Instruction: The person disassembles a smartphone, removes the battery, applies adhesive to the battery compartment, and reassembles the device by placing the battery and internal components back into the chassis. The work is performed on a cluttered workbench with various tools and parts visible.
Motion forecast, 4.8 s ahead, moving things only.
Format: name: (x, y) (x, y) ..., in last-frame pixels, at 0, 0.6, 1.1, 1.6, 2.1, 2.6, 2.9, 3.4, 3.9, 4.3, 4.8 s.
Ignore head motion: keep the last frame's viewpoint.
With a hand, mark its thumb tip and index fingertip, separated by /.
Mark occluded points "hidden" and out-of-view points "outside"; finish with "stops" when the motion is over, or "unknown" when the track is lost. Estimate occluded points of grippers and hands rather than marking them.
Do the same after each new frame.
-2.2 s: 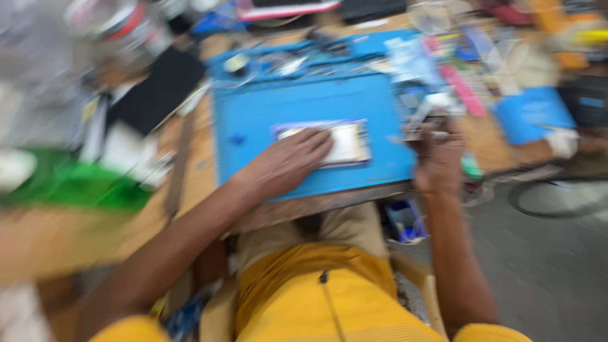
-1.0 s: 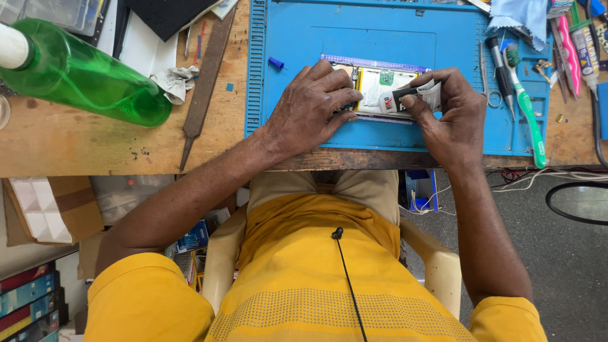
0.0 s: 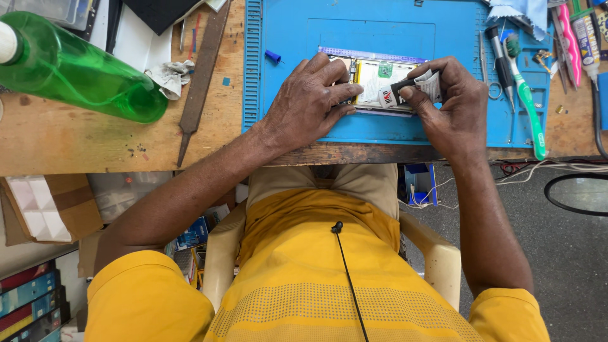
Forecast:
white glue tube: (409, 91) (417, 93) (423, 94) (430, 95) (441, 96) (449, 98) (468, 97) (482, 125) (234, 90) (256, 70) (267, 69)
small blue cap: (273, 56) (273, 56) (273, 56) (273, 56) (273, 56) (273, 56) (273, 56) (273, 56) (281, 37) (290, 17) (295, 26)
opened smartphone with battery: (372, 84) (378, 85) (381, 86) (383, 85) (385, 85) (386, 85) (377, 92) stops
left hand: (354, 115)/(360, 91) (353, 115)/(359, 90) (352, 114)/(357, 90) (350, 114)/(356, 91) (350, 113)/(356, 92) (350, 114)/(354, 92) (351, 122)/(360, 97) (382, 164)/(387, 117) (241, 97)/(249, 77) (266, 80)/(273, 55) (280, 76)/(280, 50)
right hand: (403, 90)/(414, 77) (411, 91)/(422, 78) (419, 92)/(430, 80) (425, 91)/(436, 80) (437, 94)/(449, 82) (446, 98)/(457, 88) (472, 92)/(483, 82) (493, 136)/(480, 126) (282, 55)/(284, 49) (299, 15)/(296, 4) (301, 27)/(299, 18)

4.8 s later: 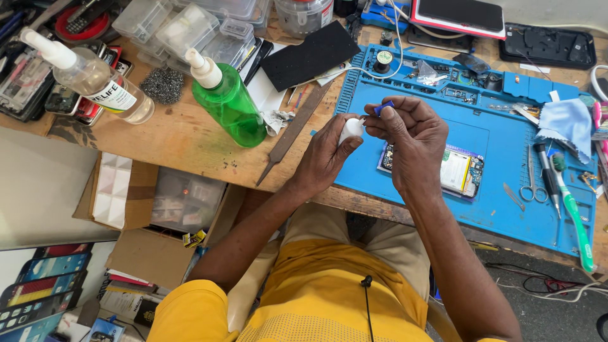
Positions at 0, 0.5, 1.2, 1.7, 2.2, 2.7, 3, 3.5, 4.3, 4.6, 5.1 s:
white glue tube: (351, 131) (350, 131) (350, 131) (331, 108) (328, 113) stops
small blue cap: (384, 107) (382, 108) (380, 119) (345, 99) (352, 99) stops
crumpled grey-white rag: (276, 121) (276, 121) (276, 121) (276, 121) (281, 120) (474, 190) (465, 190) (450, 189) (423, 179) (437, 174) (442, 186)
opened smartphone with battery: (447, 168) (447, 168) (447, 168) (447, 168) (447, 168) (447, 168) (433, 162) (432, 162) (428, 160) (426, 161) (434, 162)
left hand: (360, 138)/(361, 121) (360, 139)/(361, 120) (370, 145)/(362, 115) (334, 120)/(332, 87) (262, 142)/(264, 133) (382, 190)/(402, 176) (397, 179)/(412, 129) (396, 178)/(413, 137) (400, 178)/(416, 140) (397, 174)/(418, 139) (389, 194)/(418, 172)
right hand: (386, 109)/(385, 103) (385, 110)/(384, 103) (382, 120)/(384, 111) (459, 108)/(449, 115) (492, 170)/(502, 167) (474, 201)/(475, 196) (472, 196)/(476, 195) (451, 189)/(457, 186) (428, 181)/(436, 183) (447, 166)/(450, 165) (439, 194)/(423, 180)

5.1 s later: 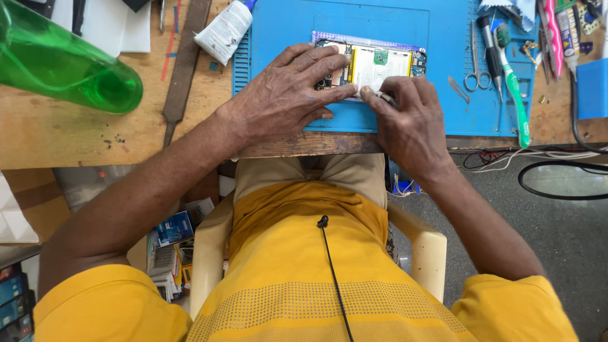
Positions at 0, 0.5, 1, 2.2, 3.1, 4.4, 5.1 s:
crumpled grey-white rag: (385, 98) (409, 97) (396, 50) (442, 46) (389, 49) (468, 48) (477, 47)
left hand: (331, 120)/(356, 86) (334, 115)/(355, 79) (360, 107)/(364, 48) (362, 102)/(376, 54) (358, 103)/(366, 45) (352, 103)/(361, 44) (357, 93)/(367, 49)
right hand: (382, 104)/(364, 92) (429, 99)/(416, 88) (402, 57)/(393, 47) (446, 44)/(435, 30) (400, 66)/(389, 51) (477, 48)/(474, 31) (382, 112)/(396, 72)

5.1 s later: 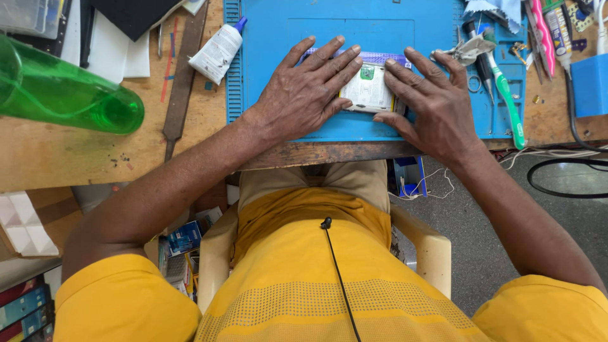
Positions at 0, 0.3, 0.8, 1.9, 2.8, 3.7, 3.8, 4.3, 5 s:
left hand: (350, 101)/(358, 59) (355, 97)/(361, 54) (352, 95)/(362, 58) (354, 97)/(363, 62) (348, 100)/(361, 64) (347, 110)/(348, 62) (347, 112)/(347, 63) (321, 106)/(321, 47) (328, 108)/(336, 66)
right hand: (377, 119)/(388, 79) (374, 111)/(390, 67) (366, 109)/(380, 60) (374, 115)/(385, 65) (371, 115)/(373, 74) (377, 123)/(389, 74) (377, 122)/(395, 76) (374, 117)/(387, 56) (341, 133)/(354, 71)

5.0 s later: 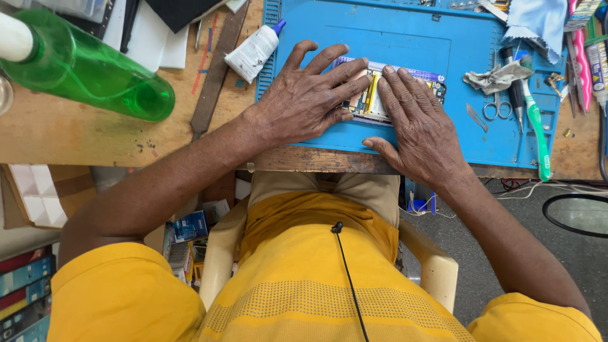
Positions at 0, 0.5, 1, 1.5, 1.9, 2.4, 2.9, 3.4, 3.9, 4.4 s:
left hand: (351, 117)/(365, 76) (354, 116)/(364, 71) (347, 121)/(358, 73) (372, 81)/(378, 27) (377, 44)/outside (373, 51)/outside (378, 50)/outside (373, 44)/outside (370, 22)/outside (370, 20)/(381, 32)
right hand: (362, 143)/(382, 83) (367, 135)/(387, 77) (383, 135)/(398, 86) outside outside outside outside outside unknown

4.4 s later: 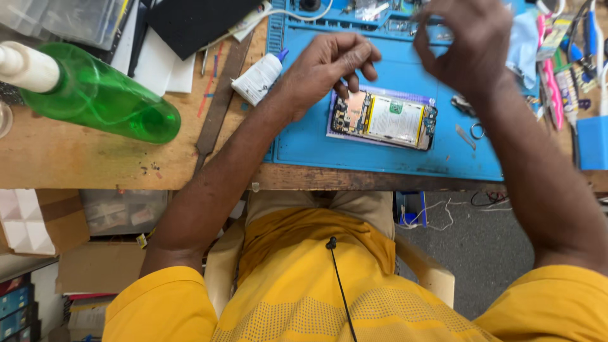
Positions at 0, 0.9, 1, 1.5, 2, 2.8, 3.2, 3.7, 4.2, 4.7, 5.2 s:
tiny metal bracket: hidden (369, 66) (368, 67) (372, 84) (362, 106) (358, 110) (357, 107) hidden hidden hidden hidden
black plastic motherboard cover: outside outside outside outside outside outside outside outside outside outside (426, 25)
left hand: (366, 49)/(375, 60) (366, 61)/(369, 63) (367, 61)/(367, 66) (364, 72)/(355, 76) (332, 139)/(345, 118) (345, 151)/(357, 124) (356, 158)/(359, 126) (350, 162)/(353, 126) (346, 165)/(347, 125) (352, 154)/(352, 116) (390, 25)/(389, 16)

